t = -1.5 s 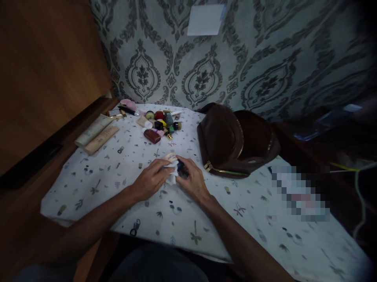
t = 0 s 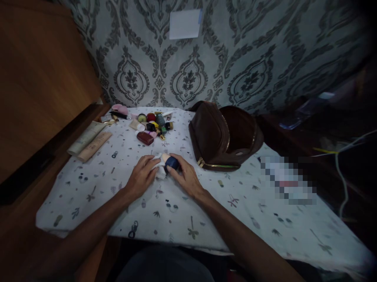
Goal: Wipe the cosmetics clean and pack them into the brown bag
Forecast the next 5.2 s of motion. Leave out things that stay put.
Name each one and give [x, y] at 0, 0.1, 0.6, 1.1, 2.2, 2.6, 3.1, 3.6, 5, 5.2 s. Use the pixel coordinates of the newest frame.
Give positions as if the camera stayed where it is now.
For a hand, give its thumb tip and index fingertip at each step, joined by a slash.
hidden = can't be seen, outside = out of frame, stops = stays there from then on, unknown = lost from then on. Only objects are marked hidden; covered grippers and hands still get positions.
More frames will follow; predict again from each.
left hand: [157, 168]/[162, 160] [158, 170]/[165, 163] [158, 169]/[164, 163] [159, 170]/[166, 164] [161, 172]/[168, 165] [157, 167]/[163, 160] [159, 169]/[165, 163] [156, 165]/[159, 157] [160, 170]/[166, 161] [161, 171]/[169, 162]

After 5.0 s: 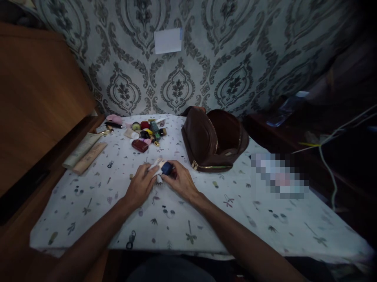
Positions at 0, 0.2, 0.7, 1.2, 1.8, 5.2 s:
cream bottle with dark blue cap: [165, 167] [164, 166] [164, 166] [164, 166] [165, 165] [207, 115]
right hand: [163, 175]/[165, 163] [163, 173]/[165, 162] [164, 175]/[165, 160] [163, 172]/[165, 164] [164, 172]/[167, 160] [201, 122]/[207, 113]

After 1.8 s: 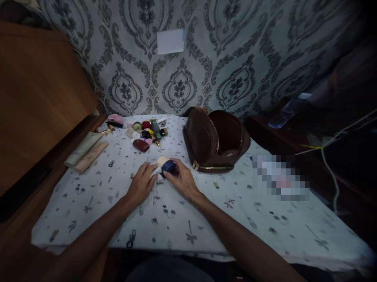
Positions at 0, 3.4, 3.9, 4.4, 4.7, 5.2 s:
cream bottle with dark blue cap: [166, 164] [209, 115] [209, 115] [218, 112] [225, 110] hidden
white wipe: [157, 173] hidden hidden [162, 178] [163, 180] [158, 176]
right hand: [165, 172]/[168, 160] [202, 123]/[209, 114] [204, 122]/[209, 114] [219, 102]/[216, 105] [192, 136]/[196, 148] [159, 153]/[161, 164]

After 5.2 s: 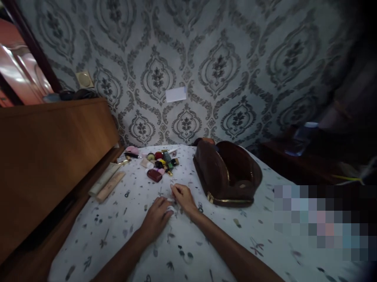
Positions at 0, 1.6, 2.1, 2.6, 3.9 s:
white wipe: [171, 210] hidden hidden hidden [153, 209]
round jar with pink lid: [131, 151] [133, 150] [129, 148] [134, 150] [163, 202]
left hand: [171, 209]/[174, 208] [136, 145]/[134, 143] [131, 144]/[128, 143] [138, 150]/[135, 148] [156, 221]/[157, 195]
right hand: [170, 184]/[173, 196] [169, 187]/[175, 198] [170, 187]/[175, 197] [168, 187]/[175, 198] [170, 205]/[167, 189]

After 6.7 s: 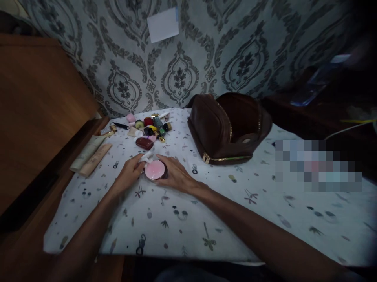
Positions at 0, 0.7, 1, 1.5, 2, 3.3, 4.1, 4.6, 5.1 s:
white wipe: [148, 157] [147, 163] [149, 164] [150, 164] [150, 163] [159, 165] [160, 167] [155, 162] [162, 167]
round jar with pink lid: [156, 170] [159, 168] [163, 167] [164, 168] [164, 167] [168, 166] [168, 166] [165, 165] [169, 167]
left hand: [145, 161]/[149, 160] [146, 168]/[149, 167] [151, 169]/[151, 168] [151, 168]/[153, 166] [152, 166]/[154, 165] [153, 170]/[161, 156] [153, 172]/[163, 158] [148, 168]/[156, 153] [155, 174]/[169, 162]
right hand: [154, 183]/[154, 155] [156, 177]/[158, 156] [157, 180]/[163, 154] [159, 181]/[161, 155] [160, 177]/[162, 159] [165, 169]/[162, 164] [166, 171]/[160, 162] stops

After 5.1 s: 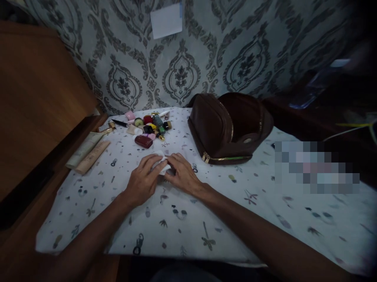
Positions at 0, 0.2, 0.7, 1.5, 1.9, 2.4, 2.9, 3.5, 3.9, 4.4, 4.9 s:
white wipe: [163, 165] [158, 162] [154, 159] [152, 159] [155, 161] [158, 162] [155, 161] [155, 160] [163, 164] [156, 162] [165, 166]
left hand: [155, 172]/[169, 160] [152, 169]/[165, 157] [149, 165]/[157, 153] [149, 165]/[156, 151] [149, 165]/[158, 153] [151, 168]/[160, 154] [150, 166]/[159, 153] [149, 165]/[158, 151] [156, 171]/[170, 160] [150, 166]/[159, 154] [159, 174]/[171, 164]
right hand: [164, 171]/[160, 163] [162, 172]/[160, 164] [163, 168]/[163, 165] [164, 168]/[163, 161] [163, 171]/[162, 165] [163, 168]/[163, 163] [163, 167]/[163, 162] [163, 168]/[163, 163] [165, 169]/[161, 161] [162, 172]/[159, 160] [161, 176]/[159, 150]

